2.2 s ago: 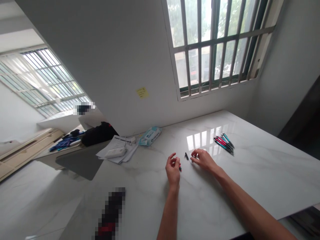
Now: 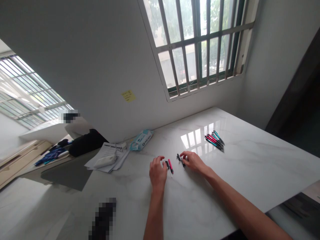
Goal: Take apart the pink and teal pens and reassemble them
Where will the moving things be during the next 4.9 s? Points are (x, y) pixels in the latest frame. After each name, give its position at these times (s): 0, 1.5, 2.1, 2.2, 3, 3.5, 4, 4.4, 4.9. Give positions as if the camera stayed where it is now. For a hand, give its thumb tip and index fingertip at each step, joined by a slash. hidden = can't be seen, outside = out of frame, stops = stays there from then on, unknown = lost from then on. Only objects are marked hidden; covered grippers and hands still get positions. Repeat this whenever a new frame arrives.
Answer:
pink pen (barrel): (213, 139) (213, 139) (214, 137) (213, 133) (173, 169) (176, 169) (177, 173) (171, 171) (172, 168)
black pen grip section: hidden hidden hidden hidden hidden hidden (177, 165) (170, 162) (173, 162)
left hand: (163, 163)/(165, 159) (161, 166)/(163, 161) (163, 165)/(165, 161) (164, 164)/(166, 160) (175, 168)/(180, 170) (178, 169)/(182, 172) (174, 166)/(180, 171) (170, 165)/(173, 161) (177, 168)/(178, 172)
right hand: (184, 159)/(180, 158) (190, 151)/(188, 148) (218, 139)/(220, 140) (216, 136)/(218, 138) (175, 165)/(174, 159) (178, 166)/(176, 159) (181, 156)/(179, 150) (184, 152)/(181, 150) (178, 165)/(182, 164)

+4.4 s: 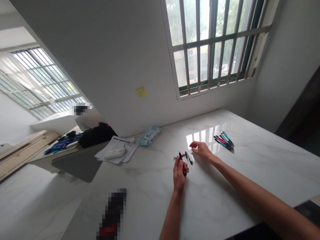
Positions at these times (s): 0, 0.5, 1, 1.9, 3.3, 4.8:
pink pen (barrel): (182, 165) (184, 162) (191, 166) (193, 165) (192, 168) (190, 168)
black pen grip section: (181, 156) (184, 157) (193, 162) (197, 159) (192, 159) (196, 151)
left hand: (182, 159)/(184, 156) (188, 163)/(188, 167) (196, 170)/(195, 170) (193, 164)/(196, 171) (199, 175)/(193, 174) (198, 174)/(190, 174)
right hand: (193, 149)/(190, 147) (188, 160)/(192, 159) (187, 166)/(192, 171) (192, 162)/(195, 163) (194, 163)/(188, 155) (197, 153)/(195, 150)

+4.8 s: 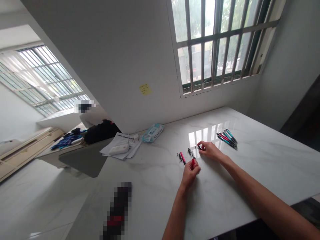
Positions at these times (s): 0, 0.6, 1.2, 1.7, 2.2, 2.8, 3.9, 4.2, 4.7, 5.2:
pink pen (barrel): (194, 163) (194, 162) (193, 162) (193, 162) (193, 162) (189, 161) (178, 160) (174, 160) stops
thin pen ink refill: (193, 154) (194, 154) (193, 154) (193, 154) (192, 154) (190, 155) (188, 156) (192, 155) (202, 149) (202, 150)
left hand: (201, 169)/(193, 169) (202, 168)/(194, 169) (202, 169)/(193, 169) (202, 168)/(193, 169) (201, 168)/(193, 169) (195, 164)/(194, 160) (188, 156)/(186, 156) (183, 155)/(182, 155) stops
right hand: (200, 150)/(198, 146) (196, 147)/(194, 146) (205, 147)/(199, 143) (201, 147)/(197, 145) (201, 148)/(198, 146) (190, 158)/(188, 158) (190, 159)/(189, 158) (193, 159)/(192, 157) (204, 148)/(204, 148) (205, 149)/(203, 149)

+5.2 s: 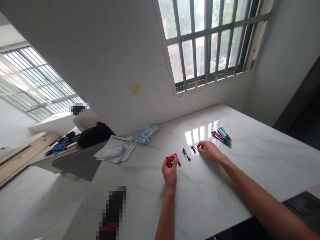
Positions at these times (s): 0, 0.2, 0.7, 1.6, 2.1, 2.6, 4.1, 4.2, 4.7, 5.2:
pink pen (barrel): (169, 161) (169, 161) (180, 158) (192, 145) (189, 143) (186, 145) (197, 136) (199, 137) (199, 144) (198, 144)
left hand: (176, 157)/(175, 158) (177, 157)/(176, 158) (187, 157)/(186, 158) (190, 147)/(189, 146) (188, 145)/(188, 146) (183, 146)/(186, 143) (184, 153)/(181, 153) stops
right hand: (200, 149)/(198, 149) (199, 149)/(197, 149) (198, 150)/(195, 150) (198, 148)/(195, 149) (197, 148)/(195, 149) (186, 156)/(187, 152) (197, 140)/(198, 140) (199, 142)/(200, 142) (200, 147)/(200, 147) (199, 146)/(197, 146)

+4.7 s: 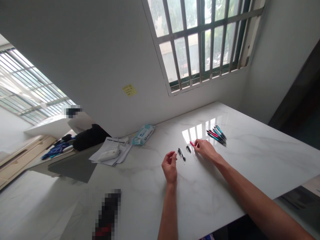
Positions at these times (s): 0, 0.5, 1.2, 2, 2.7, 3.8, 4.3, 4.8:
pink pen (barrel): (193, 145) (192, 145) (193, 148) (194, 148) (193, 149) (190, 155) stops
pink pen with black grip: (215, 135) (215, 135) (215, 135) (215, 135) (215, 135) (202, 140) (187, 155) (159, 156)
left hand: (176, 154)/(174, 153) (177, 154)/(175, 153) (188, 156)/(189, 156) (191, 154)/(191, 151) (182, 160)/(182, 160) (187, 163)/(188, 160) (183, 161)/(184, 157) (159, 160)/(159, 158)
right hand: (195, 147)/(196, 147) (194, 146)/(193, 146) (194, 148)/(192, 148) (195, 149)/(192, 150) (193, 150)/(190, 150) (209, 140)/(209, 138) (191, 148)/(192, 145) outside

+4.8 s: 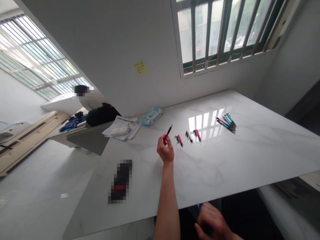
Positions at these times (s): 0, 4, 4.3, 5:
pink pen with black grip: (167, 134) (181, 132) (171, 135) (177, 135)
left hand: (167, 137)/(167, 135) (184, 136)/(183, 139) (174, 137)/(173, 139) (176, 138)/(178, 143)
right hand: (194, 234)/(197, 234) (252, 129)/(258, 126) (196, 134)/(193, 133) (183, 132)/(192, 135)

